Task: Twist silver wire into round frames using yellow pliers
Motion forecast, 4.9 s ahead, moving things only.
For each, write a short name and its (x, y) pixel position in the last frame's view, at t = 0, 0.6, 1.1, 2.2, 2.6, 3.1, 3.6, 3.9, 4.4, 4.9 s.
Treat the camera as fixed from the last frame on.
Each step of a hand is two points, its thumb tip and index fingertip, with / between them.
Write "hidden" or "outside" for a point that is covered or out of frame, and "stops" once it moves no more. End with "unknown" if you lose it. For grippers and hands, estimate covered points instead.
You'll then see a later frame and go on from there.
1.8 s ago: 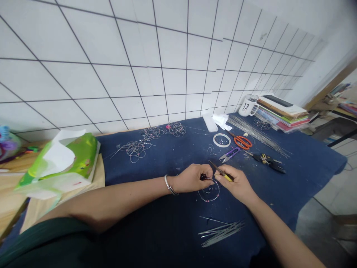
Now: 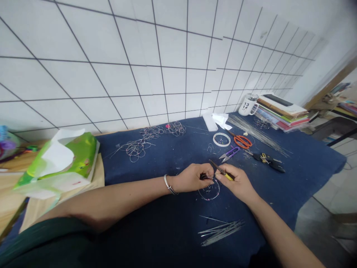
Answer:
yellow-handled pliers: (224, 173) (224, 173) (225, 172) (227, 171) (229, 170) stops
right hand: (218, 176)/(218, 177) (219, 176)/(219, 176) (219, 176)/(219, 178) (220, 174)/(221, 175) (222, 173)/(223, 174) stops

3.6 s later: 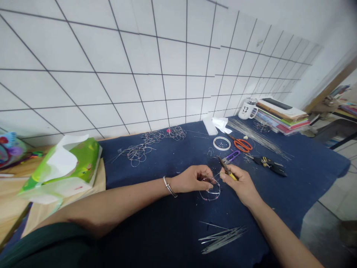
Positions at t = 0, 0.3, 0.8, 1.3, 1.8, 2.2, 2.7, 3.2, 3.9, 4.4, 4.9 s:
left hand: (213, 188)/(215, 182) (213, 191)/(215, 183) (212, 193)/(210, 179) (211, 193)/(205, 179) (212, 193)/(207, 179) (211, 193)/(209, 179) (212, 193)/(216, 180) (213, 193)/(217, 180) (213, 193)/(215, 181) (213, 193)/(216, 180) (213, 192)/(217, 183)

